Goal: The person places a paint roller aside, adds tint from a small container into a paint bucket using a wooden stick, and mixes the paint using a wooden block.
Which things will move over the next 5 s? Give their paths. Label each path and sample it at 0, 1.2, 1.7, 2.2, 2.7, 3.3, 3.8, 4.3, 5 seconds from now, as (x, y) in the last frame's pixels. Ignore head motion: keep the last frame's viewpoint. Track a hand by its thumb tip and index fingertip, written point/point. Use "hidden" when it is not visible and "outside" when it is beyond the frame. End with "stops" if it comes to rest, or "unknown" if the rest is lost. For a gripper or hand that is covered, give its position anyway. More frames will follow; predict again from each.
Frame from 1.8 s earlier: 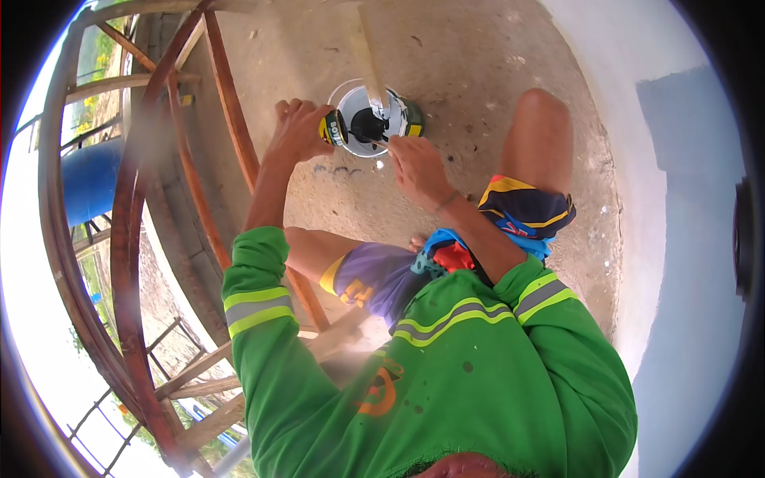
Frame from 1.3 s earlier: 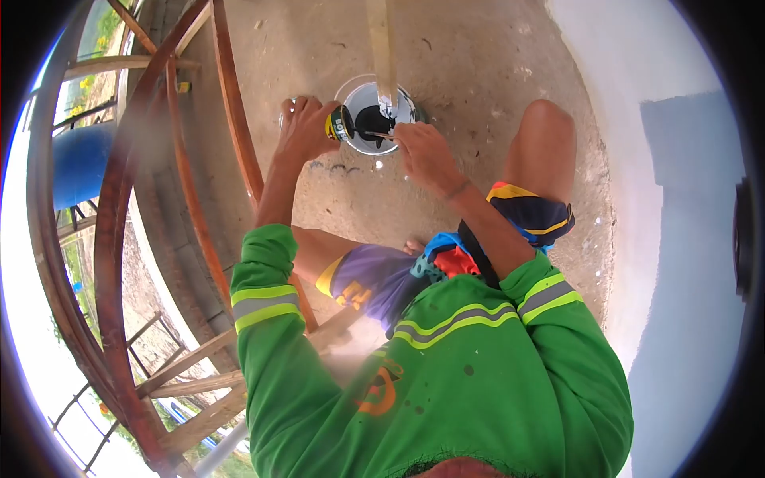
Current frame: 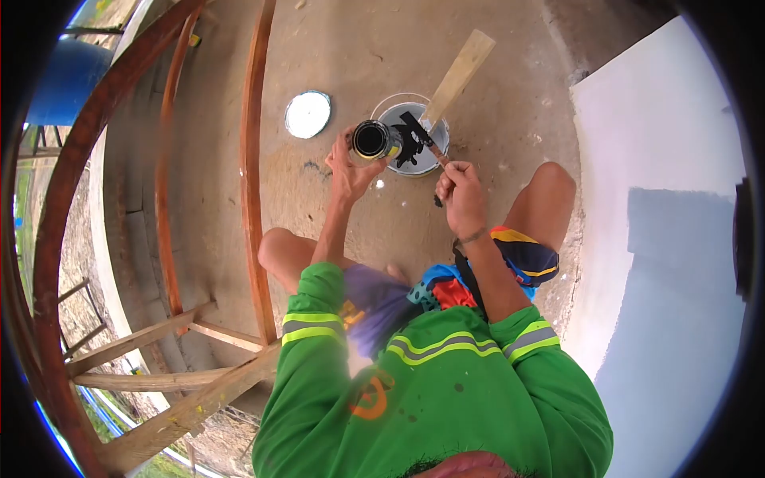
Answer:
small can of black tint: (372, 140) (324, 161) (339, 174) stops
thin tint-coated stick: (426, 140) (324, 152) (325, 163) (335, 169) stops
flat wooden stirring plank: (458, 79) (458, 79) (421, 94) (415, 76) (413, 112) (413, 108) (401, 135) (401, 90) (383, 122)
left hand: (386, 160)/(359, 129) (341, 173)/(308, 160) (354, 182)/(324, 175) (233, 138)/(214, 119) (88, 104)/(102, 67) (85, 105)/(120, 74) (81, 100)/(110, 72) (84, 106)/(104, 67) (83, 106)/(101, 68)
right hand: (450, 165)/(450, 169) (388, 125)/(395, 118) (412, 89)/(415, 86) (390, 81)/(393, 81) (390, 114)/(392, 119) (389, 109)/(390, 113) (382, 138)/(388, 140) (381, 93)/(387, 99) (370, 127)/(370, 125)

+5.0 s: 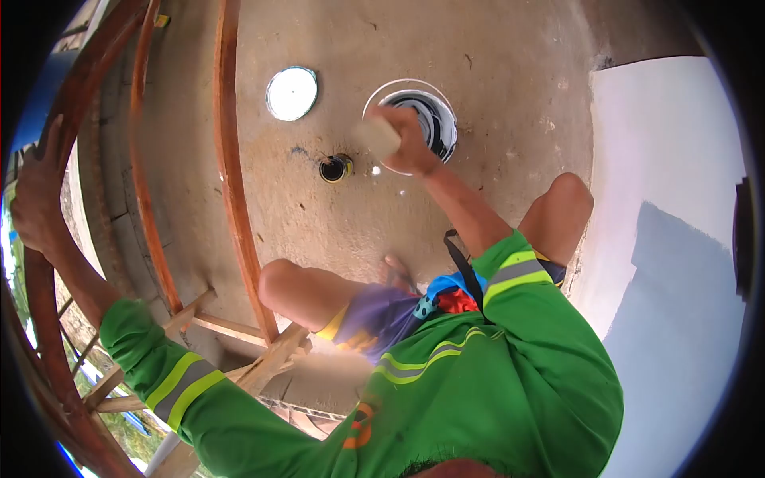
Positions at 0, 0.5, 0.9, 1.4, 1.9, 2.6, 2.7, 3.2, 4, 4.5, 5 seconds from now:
flat wooden stirring plank: (382, 135) (409, 106) (376, 113) (414, 141) (416, 92) (386, 108) (388, 173) (423, 116) (386, 158) (380, 101) (364, 95)
left hand: (34, 167)/(41, 120) (37, 163)/(44, 118) (38, 165)/(45, 120) (38, 166)/(44, 121) (32, 173)/(46, 122) (41, 162)/(42, 131) (41, 161)/(45, 127) (38, 157)/(49, 119) (373, 122)/(378, 138) (388, 89)/(394, 113) (370, 85)/(375, 113)
right hand: (366, 139)/(366, 136) (393, 120)/(399, 112) (369, 126)/(371, 112) (393, 139)/(397, 135) (389, 101)/(386, 97) (373, 122)/(371, 109) (371, 166)/(370, 159) (395, 124)/(404, 121) (368, 157)/(373, 139) (363, 119)/(371, 96) (357, 125)/(369, 98)

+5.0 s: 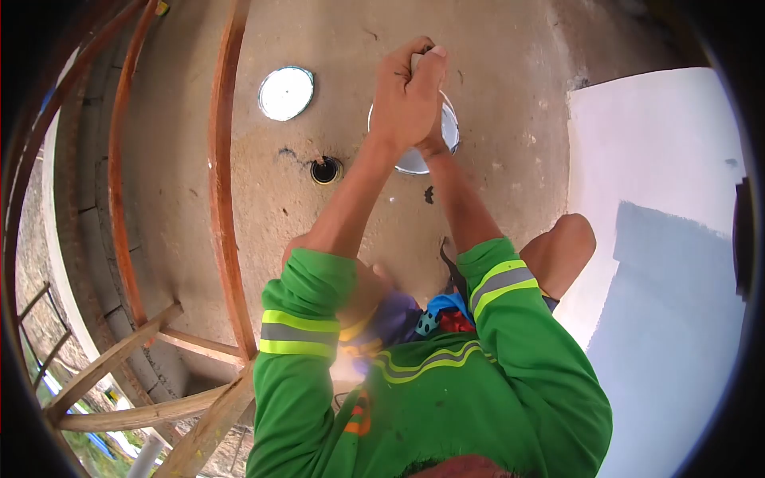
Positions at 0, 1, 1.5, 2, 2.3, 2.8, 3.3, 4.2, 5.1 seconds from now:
flat wooden stirring plank: (417, 66) (406, 70) (445, 97) (438, 106) (428, 104) (436, 115) (429, 114) (417, 111) (465, 122)
left hand: (441, 50)/(435, 78) (434, 55)/(431, 83) (472, 85)/(467, 110) (455, 63)/(453, 90) (443, 56)/(440, 86) (442, 56)/(438, 87) (434, 60)/(431, 92) (430, 67)/(427, 93) (476, 73)/(473, 99)
right hand: (381, 108)/(393, 86) (375, 107)/(385, 88) (399, 123)/(409, 94) (396, 106)/(404, 90) (389, 109)/(394, 94) (400, 121)/(407, 108) (385, 120)/(388, 106) (380, 118)/(386, 101) (419, 123)/(423, 106)

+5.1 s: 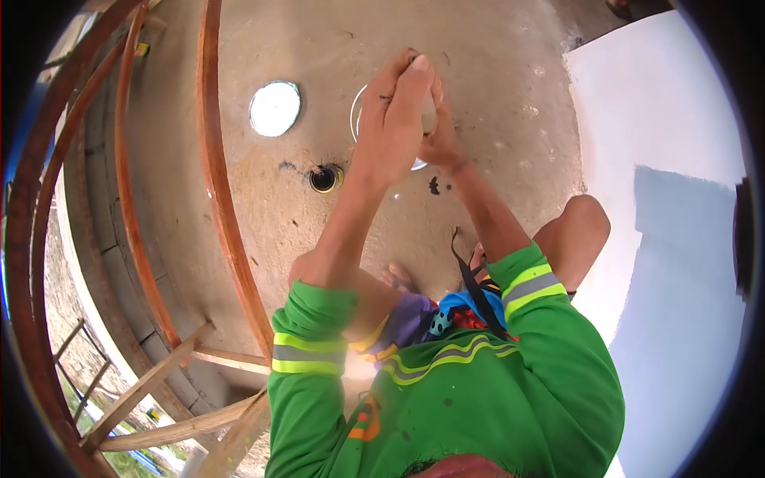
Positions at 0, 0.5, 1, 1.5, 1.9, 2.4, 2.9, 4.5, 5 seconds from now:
flat wooden stirring plank: (428, 115) (393, 108) (391, 86) (416, 129) (427, 125) (357, 105) (390, 181) hidden hidden
left hand: (415, 60)/(422, 90) (390, 61)/(399, 84) unknown
right hand: (386, 123)/(387, 104) (369, 114)/(363, 93) (372, 99)/(376, 104) (382, 124)/(393, 129) (404, 134)/(406, 122) (363, 110)/(372, 99) (381, 167)/(384, 153) unknown

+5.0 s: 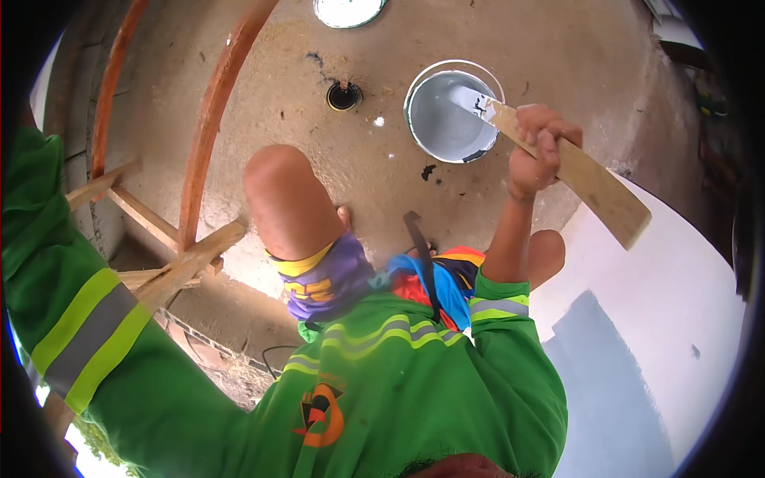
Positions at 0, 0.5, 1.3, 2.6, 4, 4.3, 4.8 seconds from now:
flat wooden stirring plank: hidden (527, 96) (494, 108) (497, 85) (534, 104) (527, 121) (513, 92)

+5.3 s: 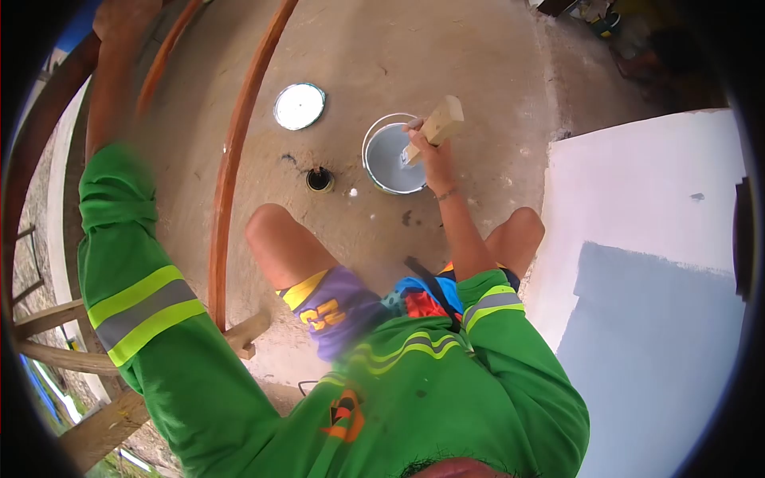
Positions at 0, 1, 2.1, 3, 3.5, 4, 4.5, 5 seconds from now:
flat wooden stirring plank: (433, 129) (440, 115) (473, 127) (437, 126) (399, 139) (417, 140) (402, 129) (457, 152)
left hand: outside (439, 75)/(435, 105) (454, 84)/(453, 116) (435, 86)/(436, 117) (447, 102)/(446, 136) (454, 99)/(454, 128) (446, 89)/(447, 118) (445, 97)/(451, 131)
right hand: (411, 133)/(412, 127) (387, 126)/(400, 106) (398, 138)/(411, 115) (405, 122)/(412, 112) (406, 135)/(407, 130) (424, 147)/(421, 148) (405, 134)/(403, 137) (393, 147)/(394, 142)

